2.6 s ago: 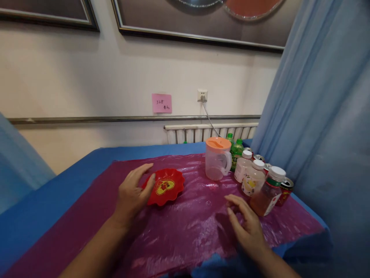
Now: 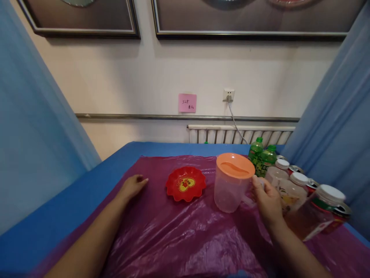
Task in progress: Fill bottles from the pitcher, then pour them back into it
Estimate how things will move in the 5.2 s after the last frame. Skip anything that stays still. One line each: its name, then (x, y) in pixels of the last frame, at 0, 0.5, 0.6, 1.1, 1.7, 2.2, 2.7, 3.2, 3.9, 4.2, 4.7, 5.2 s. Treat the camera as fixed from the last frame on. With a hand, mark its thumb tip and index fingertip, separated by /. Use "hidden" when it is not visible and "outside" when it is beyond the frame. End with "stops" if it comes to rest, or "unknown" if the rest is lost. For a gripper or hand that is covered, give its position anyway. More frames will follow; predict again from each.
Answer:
clear plastic pitcher: (231, 186) (230, 184) (230, 183) (233, 180) (236, 178) (238, 175) (239, 172) (239, 173) (237, 174) (237, 174) (239, 172) (242, 170)
orange pitcher lid: (235, 165) (234, 164) (234, 162) (245, 156) (251, 152) (254, 148) (263, 123) (151, 187) stops
red scalloped plate: (186, 184) (186, 184) (186, 184) (186, 184) (186, 184) (186, 184) (186, 184) (186, 184) (187, 180) (183, 162) (201, 133) (214, 133)
left hand: (149, 179)/(146, 178) (137, 170)/(132, 167) (146, 162)/(142, 157) (234, 166)/(233, 164) (235, 161)/(230, 162) (236, 161)/(235, 163) (234, 138)/(231, 141) (144, 187)/(139, 190) (174, 182)/(173, 185) (168, 163)/(166, 165) (184, 130)/(184, 131) (198, 124)/(199, 122)
right hand: (253, 178)/(253, 189) (251, 178)/(254, 191) (250, 177)/(253, 191) (247, 174)/(249, 187) (247, 173)/(250, 186) (247, 173)/(249, 186) (247, 172)/(250, 185) (249, 177)/(249, 187) (251, 186)/(248, 191) stops

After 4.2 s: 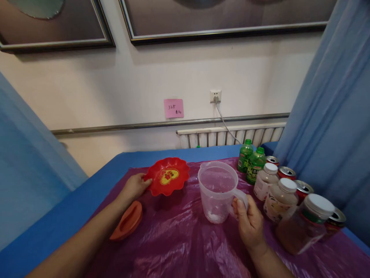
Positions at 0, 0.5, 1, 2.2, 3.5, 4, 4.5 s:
red scalloped plate: (168, 176) (180, 146) (194, 145) (212, 147) hidden (168, 197) (168, 197)
clear bottle with green neck band: (304, 225) (304, 225) (304, 225) (304, 225) (299, 219) (304, 231) (257, 270)
left hand: (152, 179)/(151, 181) (162, 145)/(163, 145) (176, 137)/(178, 134) (189, 145)/(196, 134) unknown
right hand: (236, 203)/(234, 205) (239, 204)/(235, 203) (238, 204)/(233, 203) (237, 203)/(233, 203) (293, 232)/(324, 225) (287, 241)/(301, 227) outside/(245, 240)

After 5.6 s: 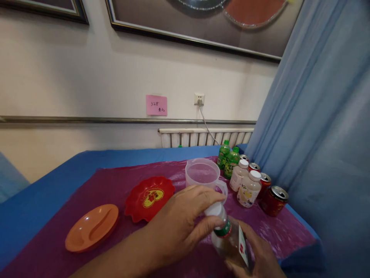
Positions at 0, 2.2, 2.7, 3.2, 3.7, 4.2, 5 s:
clear bottle with green neck band: (229, 238) (219, 152) (199, 160) (208, 156) (198, 188) (180, 221) (160, 250)
right hand: (230, 258)/(226, 225) (231, 149)/(214, 149) (203, 164)/(192, 167) (217, 155)/(206, 153) (204, 206)/(205, 182) (195, 231)/(196, 206) outside/(165, 236)

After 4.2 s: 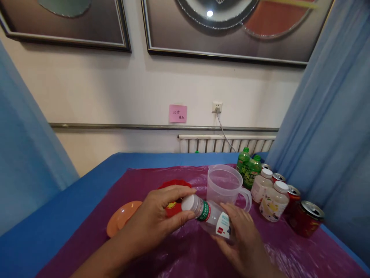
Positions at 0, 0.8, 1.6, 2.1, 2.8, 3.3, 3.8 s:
clear bottle with green neck band: (212, 216) (194, 242) (125, 168) (126, 166) (127, 162) stops
bottle with white and yellow label: (274, 202) (274, 202) (274, 202) (274, 202) (282, 197) (290, 233) (293, 235)
left hand: (194, 211)/(199, 197) (180, 222)/(183, 174) (134, 162)/(123, 160) unknown
right hand: (220, 232)/(221, 206) (198, 276)/(192, 231) unknown

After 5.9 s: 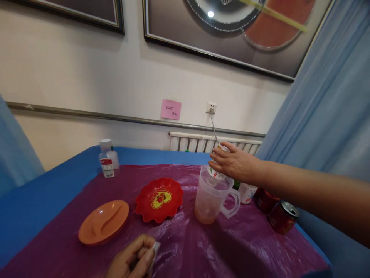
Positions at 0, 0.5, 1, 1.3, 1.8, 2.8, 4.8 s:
bottle with white and yellow label: (219, 166) (217, 165) (225, 163) (237, 162) (260, 189) (246, 228) (108, 169)
right hand: (219, 166)/(212, 166) (217, 172)/(208, 174) (229, 164)/(219, 162) (237, 174)/(234, 159) (248, 206)/(253, 179) (222, 252)/(227, 218) (252, 221)/(255, 212)

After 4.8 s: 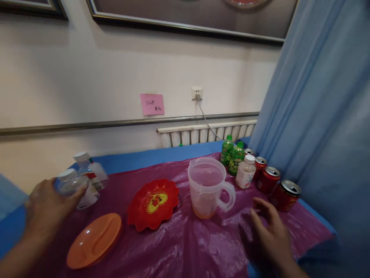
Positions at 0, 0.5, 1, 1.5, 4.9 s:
bottle with white and pink label: (246, 172) (246, 171) (267, 248) (254, 270) (205, 158)
left hand: (90, 185)/(73, 176) (151, 229)/(152, 209) (242, 264)/(264, 228) outside/(244, 220) (152, 268)/(162, 248)
right hand: (251, 211)/(253, 200) (239, 173)/(247, 169) (263, 268)/(252, 224) outside/(231, 239) (209, 160)/(200, 162)

